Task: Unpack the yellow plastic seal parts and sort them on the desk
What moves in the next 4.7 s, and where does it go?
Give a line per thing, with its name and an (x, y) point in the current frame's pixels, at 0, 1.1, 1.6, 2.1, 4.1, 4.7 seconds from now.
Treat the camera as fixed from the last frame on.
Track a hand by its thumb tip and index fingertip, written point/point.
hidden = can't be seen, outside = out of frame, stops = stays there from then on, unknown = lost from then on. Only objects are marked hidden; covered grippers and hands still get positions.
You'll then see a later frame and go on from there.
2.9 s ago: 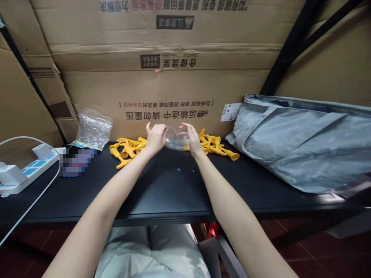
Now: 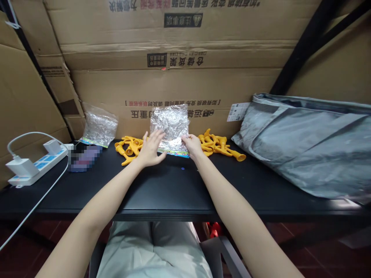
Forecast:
clear plastic bag: (170, 131) (104, 108) (102, 118) (100, 126) (101, 130) (101, 130)
left hand: (166, 151)/(166, 133) (101, 132)/(107, 125) unknown
right hand: (180, 136)/(184, 138) (170, 145)/(169, 141) (168, 153)/(165, 147) stops

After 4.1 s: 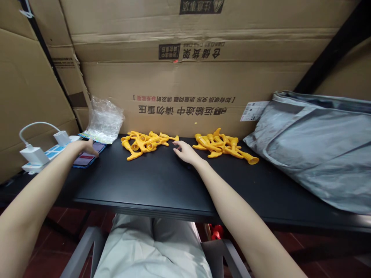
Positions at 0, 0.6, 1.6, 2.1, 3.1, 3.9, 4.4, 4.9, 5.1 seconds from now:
clear plastic bag: (106, 121) (106, 121) (108, 121) (112, 126) stops
bunch of yellow plastic parts: (145, 144) (145, 144) (145, 144) hidden (155, 143) stops
bunch of yellow plastic parts: (221, 145) (221, 145) (221, 145) (223, 145) (207, 143) (191, 143) (196, 142) stops
yellow T-handle part: hidden hidden hidden hidden (225, 136) (225, 136) (221, 134) (219, 140) (211, 131)
left hand: (98, 156)/(91, 140) (103, 153)/(93, 140) (118, 138)/(118, 137) unknown
right hand: (174, 149)/(171, 144) (175, 150)/(171, 144) (175, 153)/(174, 146) (206, 140)/(211, 136) (219, 145)/(222, 146) (204, 141)/(205, 140) (222, 139)/(225, 132) (220, 141)/(221, 141) (213, 133)/(213, 133)

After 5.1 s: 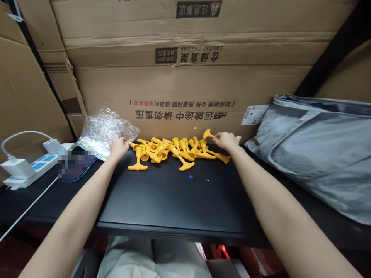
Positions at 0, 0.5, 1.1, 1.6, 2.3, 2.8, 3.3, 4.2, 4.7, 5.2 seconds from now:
yellow T-handle part: (212, 137) (159, 145) (161, 146) (161, 146) (161, 146) (160, 147) stops
left hand: (126, 141)/(128, 142) (161, 149)/(159, 141) (157, 155)/(157, 148) (158, 154)/(159, 148) (158, 154)/(158, 149) stops
right hand: (213, 139)/(213, 138) (165, 149)/(164, 150) (169, 153)/(167, 150) (171, 152)/(168, 149) (170, 152)/(167, 150) (171, 150)/(167, 149) (168, 150)/(165, 145) (169, 151)/(167, 150) (169, 152)/(165, 147) (169, 150)/(166, 145)

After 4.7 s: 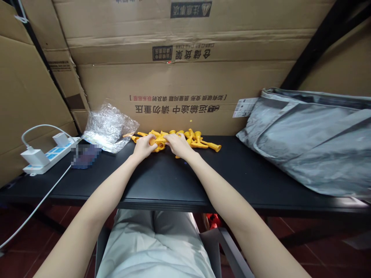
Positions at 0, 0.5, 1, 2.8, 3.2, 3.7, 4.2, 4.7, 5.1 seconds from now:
clear plastic bag: (110, 128) (110, 128) (110, 128) (110, 128) (110, 128) (110, 128) (110, 128) (105, 123) (100, 123)
yellow T-handle part: (157, 138) (156, 138) (155, 138) (133, 126) (130, 130) (123, 135) (122, 136) stops
yellow plastic cap: hidden hidden (170, 138) (207, 133) stops
left hand: (154, 144)/(156, 139) (154, 143)/(155, 138) (154, 143)/(155, 138) (138, 129)/(139, 126) (133, 134)/(134, 134) (125, 142)/(127, 138) (122, 141)/(127, 138) (121, 140)/(118, 138) (118, 140)/(117, 139)
right hand: (167, 142)/(163, 138) (167, 140)/(164, 136) (169, 140)/(165, 136) (211, 133)/(214, 128) (215, 131)/(215, 126) (208, 135)/(207, 131) (202, 136)/(199, 131) (200, 137)/(197, 132) (200, 138)/(197, 133)

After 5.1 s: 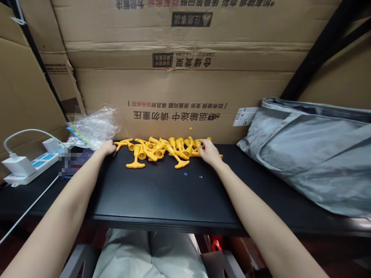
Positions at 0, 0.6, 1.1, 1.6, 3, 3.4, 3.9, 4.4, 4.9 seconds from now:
yellow T-handle part: (128, 144) (128, 144) (128, 144) (130, 145) (151, 141) (152, 143) (152, 143) (152, 143) (149, 140)
left hand: (114, 147)/(114, 146) (120, 146)/(119, 147) (121, 144)/(121, 144) (134, 145)/(131, 150) (146, 146)/(150, 139) (147, 148)/(150, 141) (148, 148)/(151, 142) (148, 148)/(151, 141) (146, 145)/(148, 139)
right hand: (200, 147)/(197, 141) (199, 148)/(195, 142) (199, 148)/(195, 142) (197, 147)/(193, 142) (159, 149)/(160, 149) (163, 148)/(161, 144) stops

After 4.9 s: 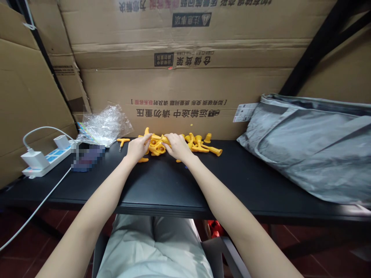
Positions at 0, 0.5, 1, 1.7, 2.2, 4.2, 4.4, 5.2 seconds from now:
yellow T-handle part: (152, 136) (132, 129) (127, 139) stops
yellow plastic cap: (165, 140) (167, 138) (168, 138) (168, 138) (169, 139) (215, 137) stops
yellow T-handle part: (212, 150) (212, 150) (212, 150) (212, 150) (212, 150) hidden (209, 148) (191, 129)
left hand: (149, 140)/(151, 134) (130, 134)/(134, 128) (125, 142)/(128, 140) (127, 143)/(129, 140) (128, 143)/(129, 139) (126, 145)/(129, 140) (126, 143)/(128, 139) (151, 141)/(154, 130)

